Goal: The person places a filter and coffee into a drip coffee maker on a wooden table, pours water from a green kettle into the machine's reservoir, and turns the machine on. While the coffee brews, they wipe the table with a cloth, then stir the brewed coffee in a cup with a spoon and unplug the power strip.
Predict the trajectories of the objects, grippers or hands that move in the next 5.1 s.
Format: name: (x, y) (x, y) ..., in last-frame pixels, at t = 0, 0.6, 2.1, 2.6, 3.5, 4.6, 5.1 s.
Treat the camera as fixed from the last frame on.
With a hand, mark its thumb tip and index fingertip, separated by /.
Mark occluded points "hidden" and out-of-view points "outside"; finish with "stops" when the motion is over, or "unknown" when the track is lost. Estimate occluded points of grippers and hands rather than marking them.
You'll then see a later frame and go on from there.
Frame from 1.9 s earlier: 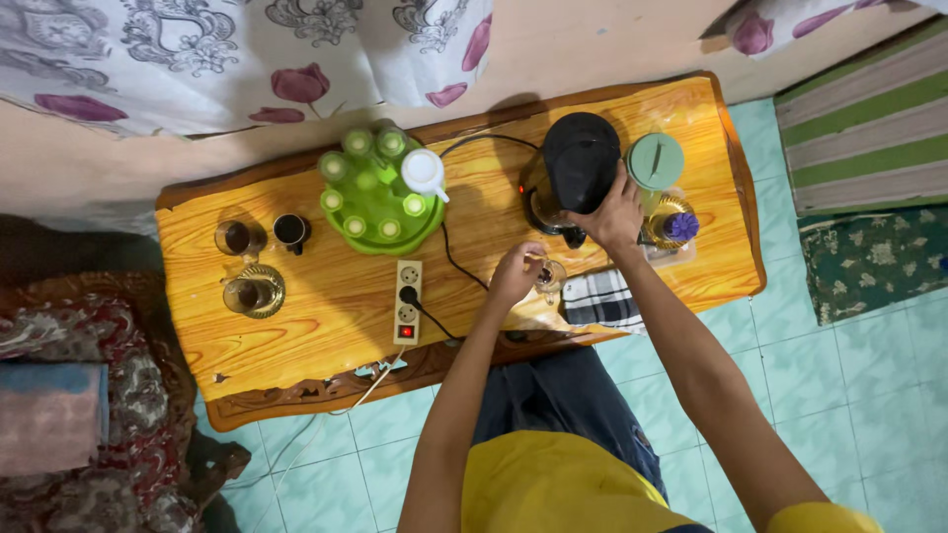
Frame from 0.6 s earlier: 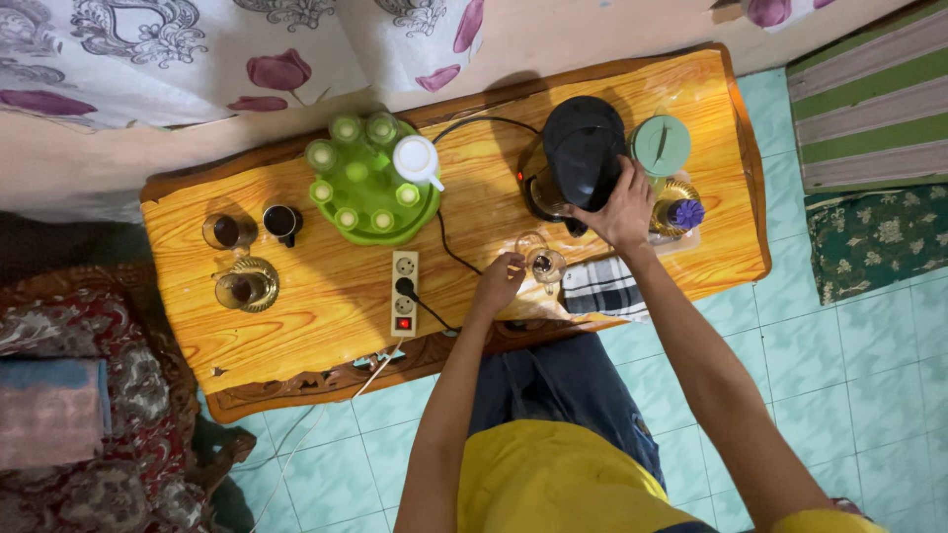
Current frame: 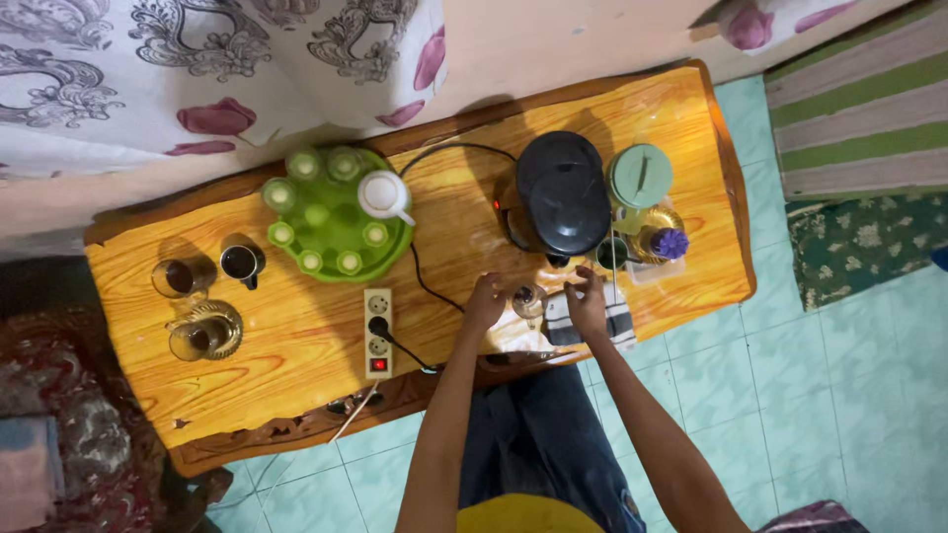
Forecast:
left hand: (516, 274)/(508, 252) (496, 194)/(497, 162) (498, 162)/(509, 150) (513, 191)/(498, 170) (531, 191)/(515, 161) (531, 197)/(523, 164) (525, 197)/(526, 170)
right hand: (557, 263)/(575, 241) (532, 224)/(533, 227) (533, 226)/(530, 217) (546, 238)/(543, 229) (555, 244)/(561, 237) (553, 249)/(559, 246) (571, 270)/(574, 263)

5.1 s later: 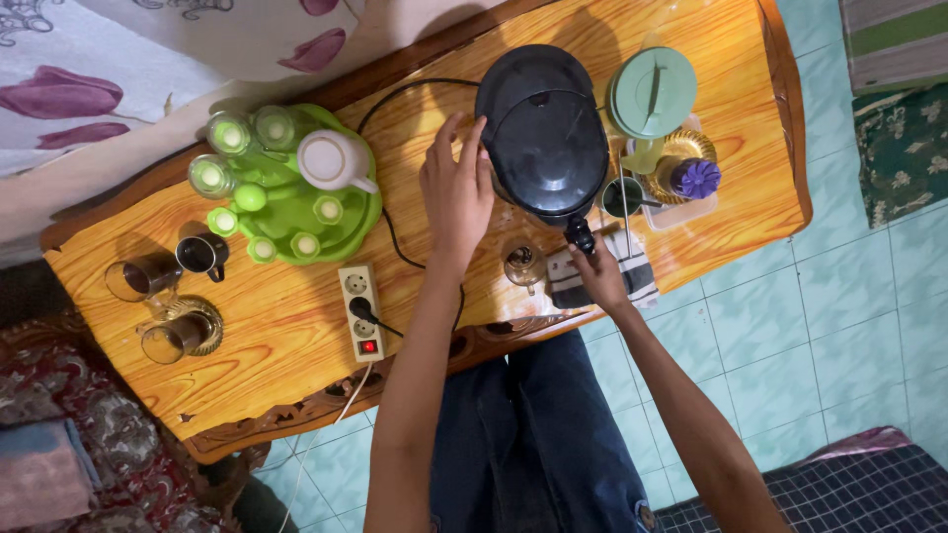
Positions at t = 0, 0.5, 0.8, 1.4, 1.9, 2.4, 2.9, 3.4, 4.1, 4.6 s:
glass coffee carafe with black lid and handle: (570, 218) (588, 232) (609, 251) (594, 286) (598, 285) (572, 287) (555, 283) (548, 283) (543, 283) (538, 281)
left hand: (485, 153)/(482, 116) (485, 154)/(483, 118) (455, 200)/(424, 172) (545, 279)/(535, 264) (513, 283)/(512, 276) (497, 281)/(497, 271) (496, 284)/(495, 277) (503, 287)/(501, 281) stops
right hand: (562, 236)/(568, 225) (592, 273)/(598, 267) (625, 305)/(636, 299) (628, 335)/(634, 334) (636, 333)/(640, 328) (602, 322)/(620, 304) (578, 312)/(592, 289) (564, 304)/(586, 288) (554, 303)/(577, 286) (542, 292)/(557, 269)

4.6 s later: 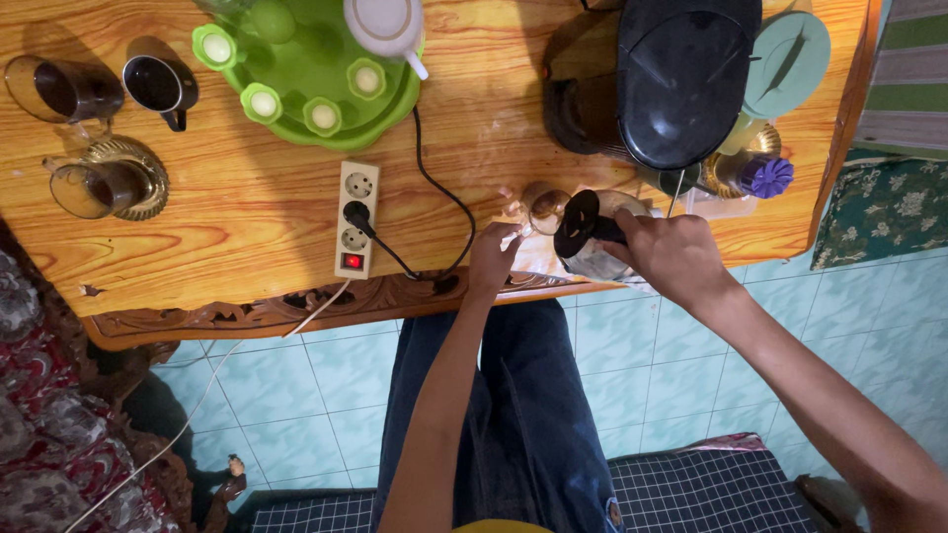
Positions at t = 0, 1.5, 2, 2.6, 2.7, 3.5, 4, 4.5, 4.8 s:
glass coffee carafe with black lid and handle: (601, 232) (583, 230) (579, 231) (575, 229) (575, 229) (655, 201) (645, 171) stops
left hand: (523, 236)/(520, 226) (527, 240)/(522, 228) (521, 243)/(516, 231) (525, 244)/(517, 228) (525, 245)/(517, 230) (495, 180)/(495, 163) (538, 89)/(543, 44) (556, 77)/(562, 44) (553, 78)/(557, 39)
right hand: (603, 246)/(627, 225) (583, 229)/(612, 210) (566, 225)/(600, 208) (553, 217)/(591, 207) (552, 216)/(589, 206) (669, 255)/(685, 260) (642, 196)/(652, 195) stops

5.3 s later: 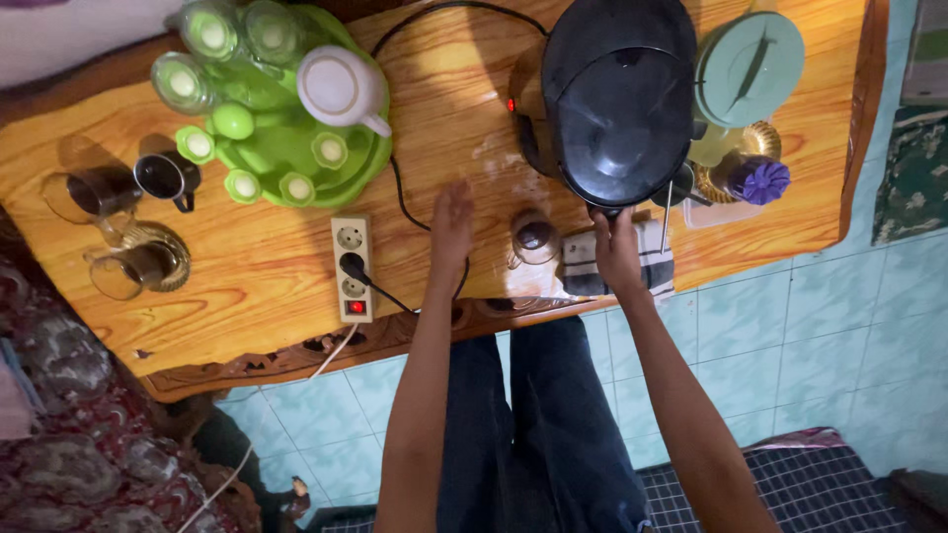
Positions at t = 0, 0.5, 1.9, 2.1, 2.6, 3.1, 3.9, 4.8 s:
glass coffee carafe with black lid and handle: (607, 209) (594, 209) (619, 199) (629, 190) (629, 190) (629, 190) hidden hidden
green plastic pitcher with lid: (747, 73) (747, 73) (747, 73) (747, 73) (747, 73) (712, 95) outside outside
black coffee maker lid: (619, 30) (619, 30) (619, 30) (619, 30) (619, 30) (612, 36) (632, 99) (645, 81)
left hand: (472, 183)/(466, 160) (489, 234)/(485, 209) (529, 264)/(523, 250) (530, 266)/(524, 253) (477, 173)/(467, 150) (554, 27)/outside (584, 168)/(581, 149) (596, 176)/(586, 114)
right hand: (590, 195)/(602, 177) (575, 194)/(591, 191) (603, 197)/(621, 169) (613, 186)/(631, 155) (708, 189)/(733, 175) (672, 146)/(707, 136) outside outside

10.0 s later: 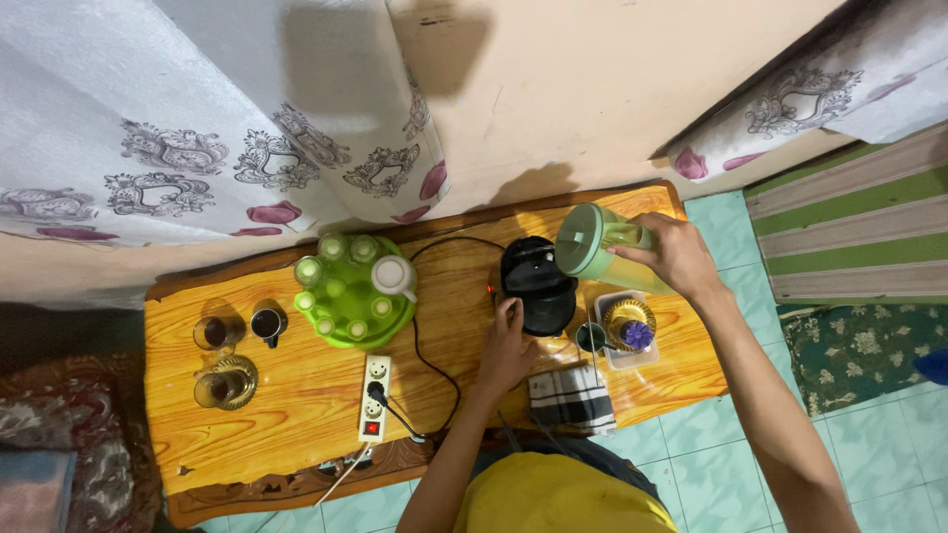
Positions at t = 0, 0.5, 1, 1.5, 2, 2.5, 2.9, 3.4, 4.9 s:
green plastic pitcher with lid: (604, 247) (605, 246) (599, 243) (597, 241) (595, 238) (598, 239) (612, 246) (595, 239) (590, 230)
right hand: (613, 251)/(634, 225) (612, 251)/(632, 223) (607, 252)/(621, 224) (606, 250)/(617, 220) (604, 246)/(613, 216) (623, 248)/(632, 221) (639, 251)/(647, 235) (606, 245)/(615, 216) (591, 246)/(595, 216)

